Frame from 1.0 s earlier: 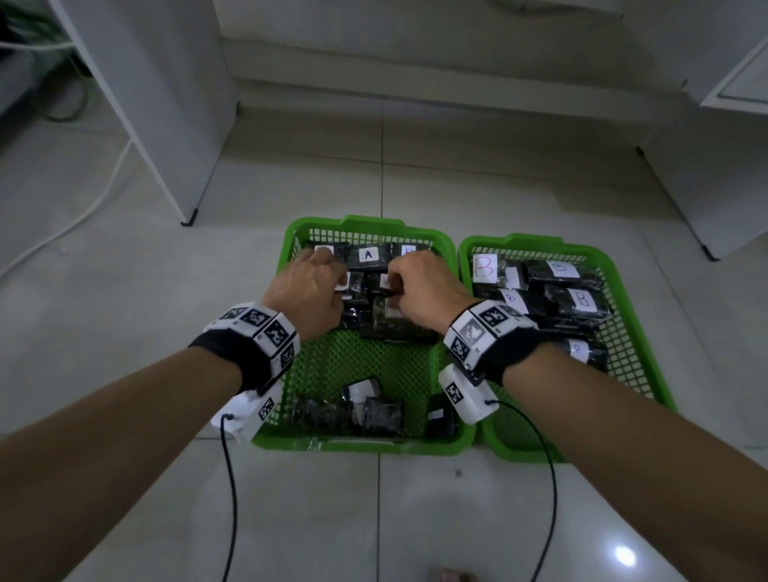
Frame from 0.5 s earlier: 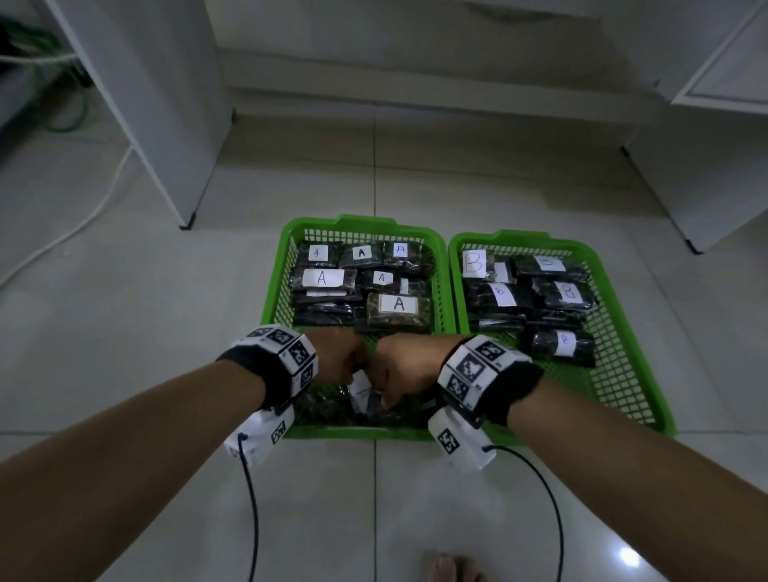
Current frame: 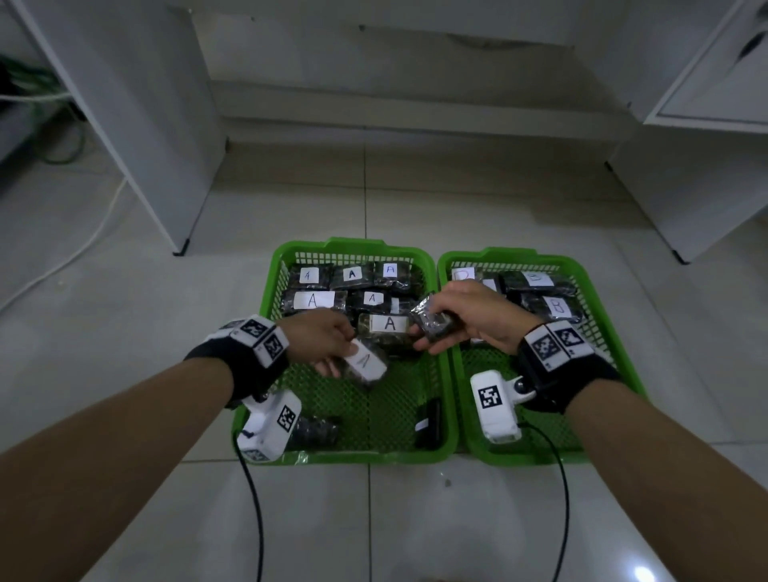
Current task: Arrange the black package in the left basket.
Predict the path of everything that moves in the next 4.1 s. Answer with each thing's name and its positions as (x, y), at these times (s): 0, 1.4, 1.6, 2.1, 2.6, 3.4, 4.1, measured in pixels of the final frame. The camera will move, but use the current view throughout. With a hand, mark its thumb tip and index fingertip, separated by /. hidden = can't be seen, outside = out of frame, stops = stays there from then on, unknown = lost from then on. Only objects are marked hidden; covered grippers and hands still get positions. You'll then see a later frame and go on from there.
black package with wide white A label: (365, 361) (357, 301) (360, 300) (337, 281) (300, 269) (309, 271) (309, 271)
small black package with A label: (433, 318) hidden hidden hidden hidden (407, 304) (407, 304)
shiny dark package with long white label: (316, 431) (316, 431) (316, 431) (316, 431) (316, 431) (311, 431) (334, 302)
black package with small blue A label: (428, 424) (428, 424) (428, 424) (428, 424) (428, 424) (397, 394) (370, 369)
left hand: (353, 350)/(352, 347) (350, 300)/(341, 294) (349, 302)/(342, 296) (315, 288)/(313, 283) (266, 303)/(270, 276) (301, 434)/(304, 416) (339, 326)/(325, 317)
right hand: (425, 311)/(428, 310) (415, 315)/(408, 311) (416, 308)/(407, 310) (335, 301)/(341, 279) (309, 285)/(320, 283) (424, 424)/(420, 407) (393, 387)/(390, 381)

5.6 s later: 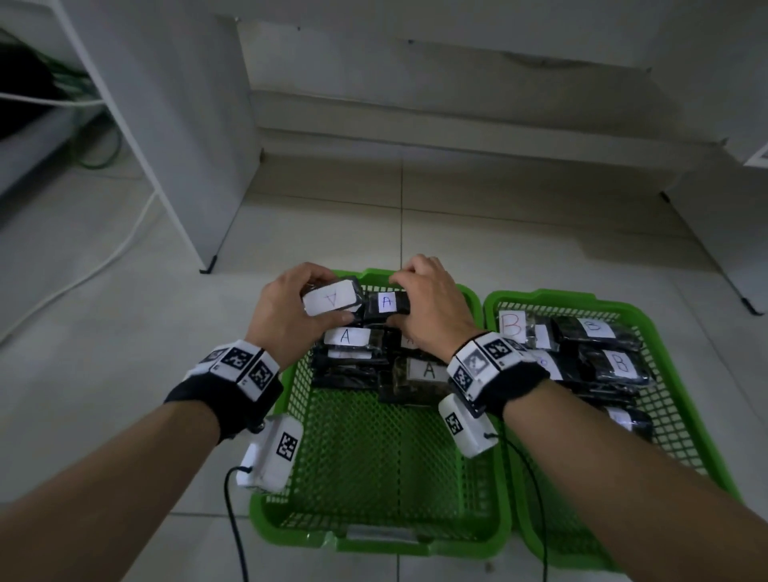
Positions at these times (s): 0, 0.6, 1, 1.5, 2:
shiny dark package with long white label: (332, 298) (439, 293) (421, 332) (418, 334) (420, 338)
left hand: (350, 315)/(335, 282) (434, 292)/(426, 268) (365, 323)/(361, 286) (326, 345)/(326, 310) (318, 352)/(326, 310)
right hand: (389, 316)/(392, 286) (447, 293)/(451, 276) (419, 353)/(422, 330) (420, 348)/(441, 324) (440, 361)/(437, 343)

